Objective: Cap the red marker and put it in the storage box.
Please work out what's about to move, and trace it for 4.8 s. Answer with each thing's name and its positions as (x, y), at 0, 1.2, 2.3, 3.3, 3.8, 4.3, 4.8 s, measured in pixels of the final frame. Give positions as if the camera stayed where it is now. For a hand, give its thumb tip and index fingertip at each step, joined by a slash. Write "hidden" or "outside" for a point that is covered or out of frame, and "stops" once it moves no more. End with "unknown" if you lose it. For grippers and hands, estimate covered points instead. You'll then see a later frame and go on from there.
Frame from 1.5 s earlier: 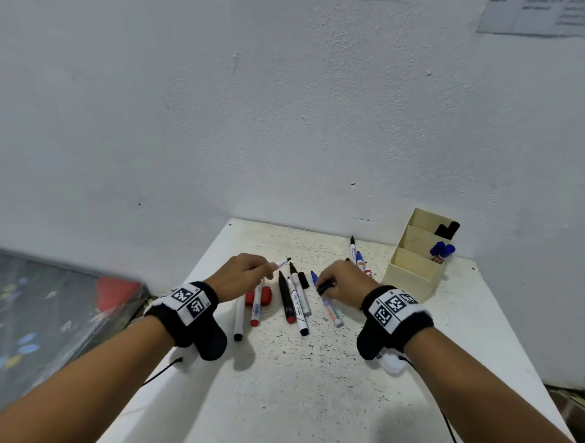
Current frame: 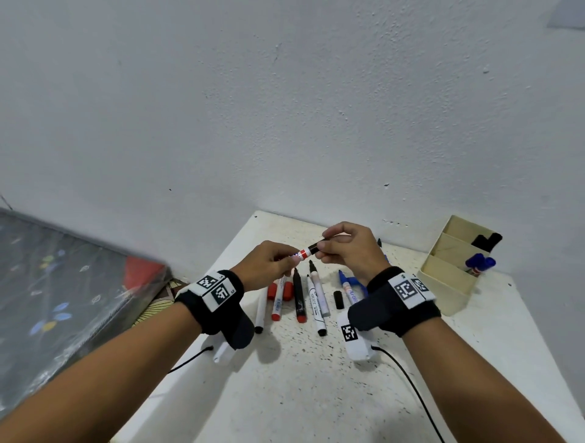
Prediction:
white marker with red band: (298, 257) (304, 274) (330, 274) (341, 263) (392, 226) (435, 231) (475, 235)
black marker cap: (315, 248) (335, 282) stops
black marker cap: hidden hidden (347, 267) (362, 258) (436, 220) (458, 226) (477, 231)
left hand: (298, 257)/(294, 272) (302, 274)/(295, 285) (334, 273)/(326, 287) (343, 264)/(333, 276) (303, 265)/(301, 227) unknown
right hand: (319, 246)/(325, 239) (392, 279)/(384, 271) (352, 269)/(348, 262) (356, 259)/(354, 258) (425, 221)/(428, 210) unknown

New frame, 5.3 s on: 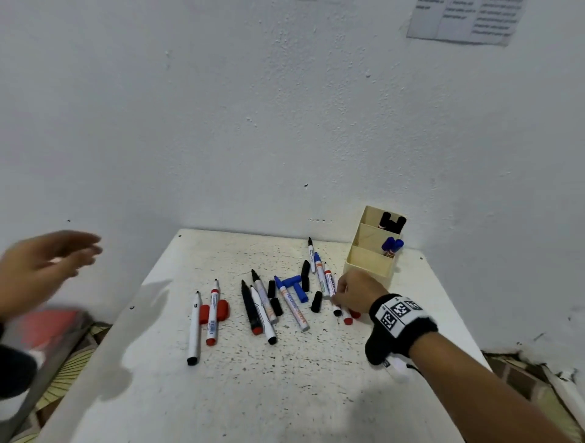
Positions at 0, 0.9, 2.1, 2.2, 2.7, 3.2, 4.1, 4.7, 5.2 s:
white marker with red band: (332, 290) (245, 266) (253, 284) (247, 286) (233, 285) (240, 282) (231, 289) (227, 287) (237, 290)
black marker cap: (271, 289) (271, 289) (271, 289) (271, 289) (271, 289) (271, 289) (271, 289) (268, 268) (248, 273)
black marker cap: (316, 301) (312, 301) (274, 266) (295, 273) (286, 294) stops
black marker cap: (276, 307) (276, 307) (276, 307) (276, 307) (274, 305) (261, 255) (260, 309) stops
left hand: (108, 254)/(107, 234) (250, 272)/(253, 276) (254, 288)/(257, 298) (246, 293)/(245, 303) (234, 292)/(230, 303) (239, 287)/(239, 298) (229, 293)/(226, 304) (226, 289)/(223, 300) (237, 293)/(235, 302)
right hand: (329, 297)/(339, 302) (313, 313)/(315, 281) (287, 256)/(297, 253) (305, 262)/(311, 258) (281, 311)/(273, 302) (258, 265)/(269, 251) (274, 286)/(271, 273) (272, 261)/(268, 255) (254, 267)/(255, 264)

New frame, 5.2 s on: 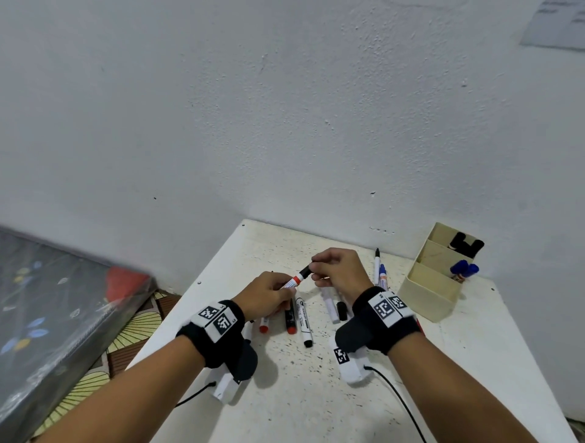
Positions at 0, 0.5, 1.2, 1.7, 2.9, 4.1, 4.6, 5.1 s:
white marker with red band: (290, 285) (288, 282) (294, 282) (304, 286) (320, 291) (302, 282) (313, 285) (314, 284)
black marker cap: (307, 271) (358, 275) (346, 269) (327, 270) (337, 279) (337, 254) (336, 264) (339, 267)
left hand: (294, 288)/(291, 296) (291, 286)/(287, 295) (296, 285)/(295, 293) (307, 290)/(306, 302) (321, 299)/(319, 308) (306, 285)/(306, 294) (319, 290)/(318, 298) (317, 289)/(317, 297)
right hand: (313, 267)/(314, 263) (368, 268)/(358, 261) (349, 264)/(345, 261) (334, 268)/(334, 264) (338, 276)/(338, 269) (344, 245)/(341, 243) (345, 255)/(345, 255) (348, 262)/(351, 258)

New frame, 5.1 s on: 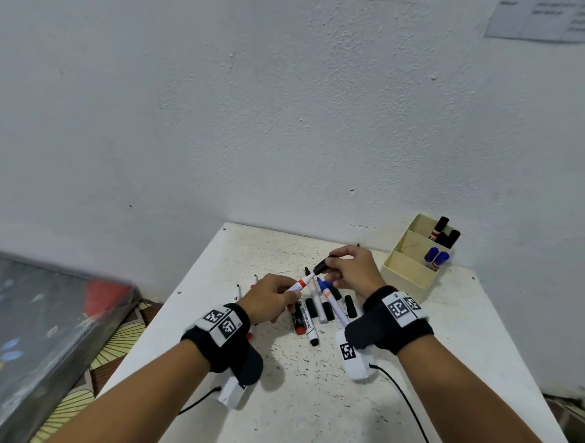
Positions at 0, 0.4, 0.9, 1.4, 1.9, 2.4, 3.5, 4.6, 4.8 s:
white marker with red band: (296, 287) (290, 286) (289, 284) (297, 284) (299, 290) (298, 290) (282, 290) (288, 292) (281, 293)
black marker cap: (321, 267) (325, 264) (331, 260) (314, 271) (345, 274) (340, 272) (338, 286) (312, 273) (337, 282)
left hand: (299, 291)/(299, 300) (294, 290)/(294, 300) (292, 290)/(293, 296) (300, 289)/(303, 295) (302, 295)/(301, 304) (301, 295)/(302, 304) (286, 294)/(286, 303) (290, 297)/(290, 306) (283, 298)/(282, 307)
right hand: (330, 261)/(332, 257) (351, 279)/(342, 269) (324, 271)/(330, 255) (311, 265)/(318, 263) (350, 291)/(347, 279) (331, 291)/(339, 268) (336, 296)/(330, 282) (312, 275)/(320, 270) (335, 287)/(333, 282)

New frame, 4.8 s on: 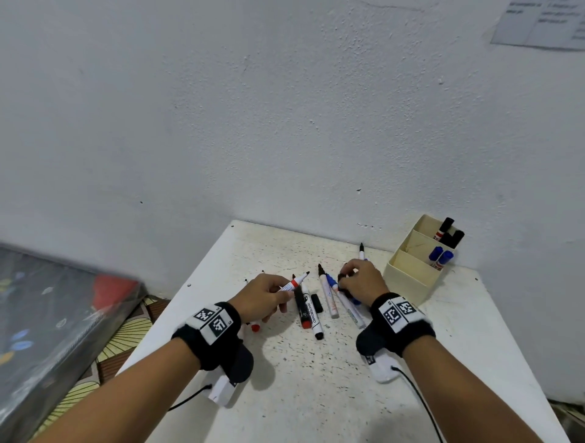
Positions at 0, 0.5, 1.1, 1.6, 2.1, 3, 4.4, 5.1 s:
white marker with red band: (289, 287) (284, 281) (288, 281) (296, 283) (294, 284) (302, 280) (286, 278) (293, 269)
black marker cap: (317, 303) (321, 296) (327, 265) (317, 267) (333, 282) (317, 269) hidden (328, 246)
left hand: (291, 292)/(290, 300) (287, 286)/(289, 292) (291, 287)/(293, 291) (301, 286)/(305, 290) (297, 288)/(297, 293) (305, 285)/(307, 292) (290, 282)/(281, 291) (300, 272)/(298, 279)
right hand: (341, 284)/(339, 278) (322, 303)/(316, 292) (327, 263)/(330, 255) (308, 274)/(314, 262) (340, 283)/(335, 272) (315, 264)/(325, 261) (332, 285)/(328, 281) (314, 255)/(333, 247)

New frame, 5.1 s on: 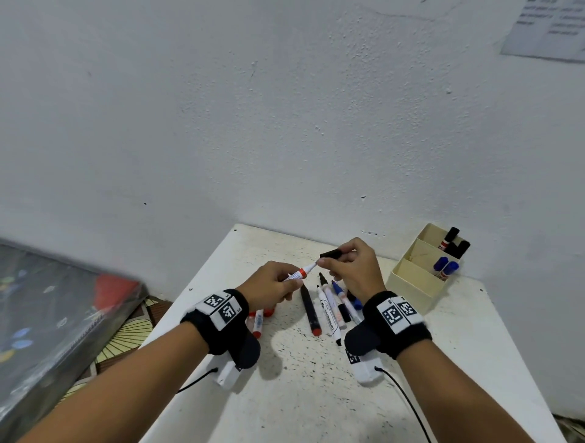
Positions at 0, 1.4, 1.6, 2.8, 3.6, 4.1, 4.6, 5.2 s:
white marker with red band: (295, 276) (289, 287) (297, 286) (305, 285) (299, 296) (299, 305) (298, 300) (314, 279)
black marker cap: (331, 254) (342, 303) (354, 274) (330, 267) (319, 295) (318, 307) (324, 301) (335, 270)
left hand: (302, 279)/(300, 286) (293, 293)/(282, 303) (302, 292)/(293, 302) (310, 288)/(314, 294) (306, 300)/(301, 311) (316, 307)/(287, 308) (310, 304)/(292, 308) (326, 287)/(325, 290)
right hand: (317, 263)/(337, 255) (348, 303)/(338, 296) (366, 281)/(354, 268) (322, 277)/(329, 261) (319, 295)/(319, 290) (310, 311)/(317, 311) (313, 306)/(312, 298) (332, 277)/(330, 262)

